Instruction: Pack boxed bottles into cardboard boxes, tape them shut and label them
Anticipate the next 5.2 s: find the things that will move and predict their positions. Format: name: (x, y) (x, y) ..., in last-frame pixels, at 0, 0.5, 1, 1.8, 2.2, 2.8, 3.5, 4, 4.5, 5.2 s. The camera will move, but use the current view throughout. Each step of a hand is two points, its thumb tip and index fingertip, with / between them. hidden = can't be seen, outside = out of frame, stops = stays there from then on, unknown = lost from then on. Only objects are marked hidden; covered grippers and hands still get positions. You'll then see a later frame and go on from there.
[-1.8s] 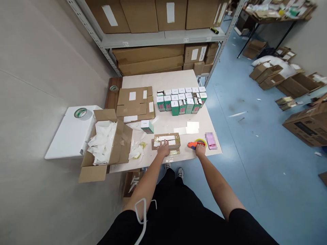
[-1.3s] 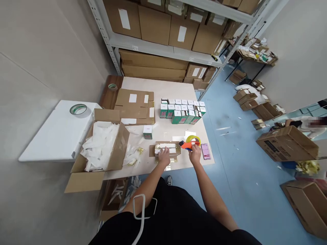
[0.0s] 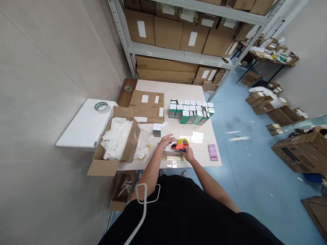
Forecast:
orange and blue tape dispenser: (180, 145) (180, 144) (185, 147) (185, 142) (185, 143) (186, 144) (181, 144) (181, 144) (180, 145) (193, 145)
left hand: (175, 139)/(173, 135) (168, 138)/(167, 136) (153, 135)/(152, 135) (175, 134)/(178, 139) (174, 135)/(173, 136) (162, 138)/(161, 139) (163, 143)/(162, 146) (164, 143)/(163, 144) (172, 152)/(171, 137) (173, 153)/(171, 138)
right hand: (179, 151)/(181, 149) (181, 150)/(182, 147) (186, 145)/(190, 147) (189, 141)/(190, 143) (187, 142)/(189, 143) (187, 143)/(190, 144) (181, 144)/(185, 144) (181, 144)/(184, 143) (180, 144)/(185, 144) (192, 145)/(198, 146)

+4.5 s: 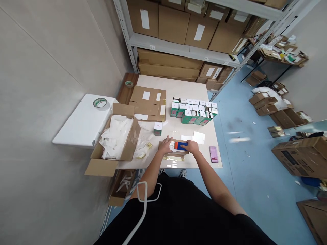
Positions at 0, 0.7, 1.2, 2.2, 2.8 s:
orange and blue tape dispenser: (181, 146) (194, 146) (204, 148) (201, 150) (201, 154)
left hand: (172, 153)/(172, 137) (173, 154)/(172, 138) (173, 154)/(172, 138) (170, 145)/(171, 138) (170, 144)/(171, 138)
right hand: (181, 146)/(186, 145) (194, 147)/(199, 148) (204, 147)/(210, 149) (193, 150)/(196, 150) (201, 158)/(200, 156)

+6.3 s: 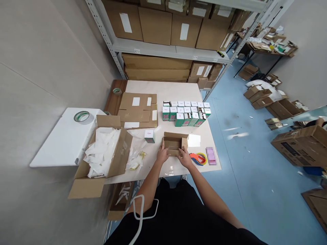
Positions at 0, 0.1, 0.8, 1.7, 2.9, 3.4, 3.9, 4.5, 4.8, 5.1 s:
small cardboard shipping box: (175, 144) (175, 143) (177, 147) (139, 176) (131, 178) (148, 167) (175, 155) (171, 149) stops
handful of white packing paper: hidden hidden hidden hidden (71, 187) (132, 189) (195, 170) (171, 153) (162, 153) (157, 154)
left hand: (170, 155)/(169, 149) (170, 154)/(169, 151) (173, 161)/(173, 161) (145, 190)/(145, 190) (131, 197)/(131, 195) (150, 184)/(150, 184) (174, 170)/(174, 169) (167, 157)/(168, 154) (160, 155)/(162, 150) (148, 144)/(148, 138)
right hand: (177, 155)/(178, 149) (178, 155)/(178, 149) (192, 149)/(191, 141) (144, 164)/(139, 155) (100, 170)/(88, 167) (139, 158)/(133, 149) (183, 153)/(179, 145) (174, 139)/(173, 136) (164, 141)/(165, 136) (153, 137)/(157, 132)

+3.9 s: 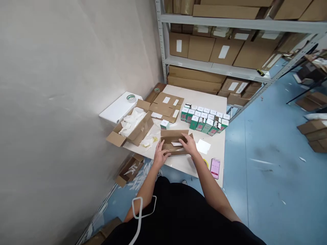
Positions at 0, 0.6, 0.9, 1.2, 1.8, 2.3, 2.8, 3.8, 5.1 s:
small cardboard shipping box: (175, 142) (175, 140) (175, 141) (175, 142) (175, 142) (175, 142) (175, 142) (177, 140) (143, 144)
green and white bottle box: (165, 125) (165, 125) (165, 125) (163, 126) (158, 124) (164, 123) (178, 134) (177, 143) (145, 148)
handful of white packing paper: (177, 144) (169, 133) (164, 132) (160, 131) (160, 131) (160, 131) hidden hidden hidden
left hand: (169, 153)/(169, 152) (170, 145)/(171, 144) (165, 141)/(168, 138) (160, 129)/(162, 124) (158, 125)/(154, 120) (152, 119)/(152, 117) (168, 130)/(168, 127) (171, 148)/(171, 145) (145, 156)/(146, 158)
right hand: (180, 139)/(179, 133) (178, 129)/(179, 127) (171, 129)/(174, 127) (165, 124)/(170, 123) (158, 120)/(157, 121) (167, 124)/(172, 123) (183, 135)/(188, 134) (187, 144)/(191, 139) (147, 138)/(146, 130)

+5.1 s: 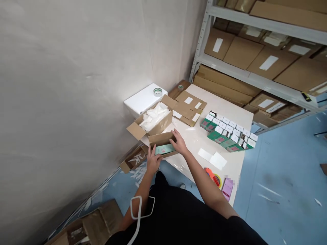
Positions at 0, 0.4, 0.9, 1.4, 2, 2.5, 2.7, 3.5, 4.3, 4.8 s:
small cardboard shipping box: (163, 144) (159, 141) (157, 140) (165, 140) (194, 146) (198, 143) (197, 143) (194, 148) stops
green and white bottle box: (164, 148) (160, 144) (158, 143) (166, 143) (191, 149) (194, 145) (195, 145) (193, 148) stops
handful of white packing paper: hidden hidden (155, 116) (166, 115) (200, 143) (203, 144) (203, 144) (198, 149) stops
left hand: (163, 156)/(162, 158) (156, 152)/(156, 153) (153, 151)/(154, 152) (161, 151)/(162, 152) (187, 156)/(187, 156) (189, 150)/(189, 150) (189, 149)/(188, 150) (183, 142)/(182, 138) (179, 154)/(185, 145) (182, 150)/(185, 144)
right hand: (170, 139)/(170, 130) (155, 123)/(153, 120) (152, 120)/(150, 114) (166, 120)/(162, 114) (200, 147)/(203, 140) (204, 148)/(203, 143) (206, 148)/(205, 144) (206, 159)/(209, 153) (198, 169)/(199, 157) (201, 162)/(201, 159)

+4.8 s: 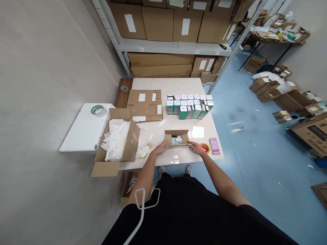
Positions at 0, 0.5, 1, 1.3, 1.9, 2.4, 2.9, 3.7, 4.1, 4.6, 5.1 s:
orange and blue tape dispenser: (204, 148) (204, 148) (204, 148) (204, 148) (202, 147) (201, 146) (181, 138) (179, 139) (179, 139) (180, 138) (183, 138)
left hand: (168, 148)/(168, 141) (168, 143)/(167, 133) (173, 147)/(174, 138) (173, 149)/(174, 139) (174, 148)/(174, 139) (173, 147)/(174, 139) (171, 148)/(175, 141) (175, 134)/(175, 135) (173, 134)/(173, 135) (167, 134)/(168, 134) (161, 135)/(162, 136)
right hand: (188, 146)/(187, 142) (187, 142)/(191, 142) (187, 141)/(191, 139) (196, 142)/(198, 137) (199, 153)/(200, 148) (198, 149)/(201, 149) (180, 142)/(180, 139) (179, 145)/(178, 140) (179, 140)/(181, 140) (179, 140)/(183, 139) (181, 139)/(186, 139)

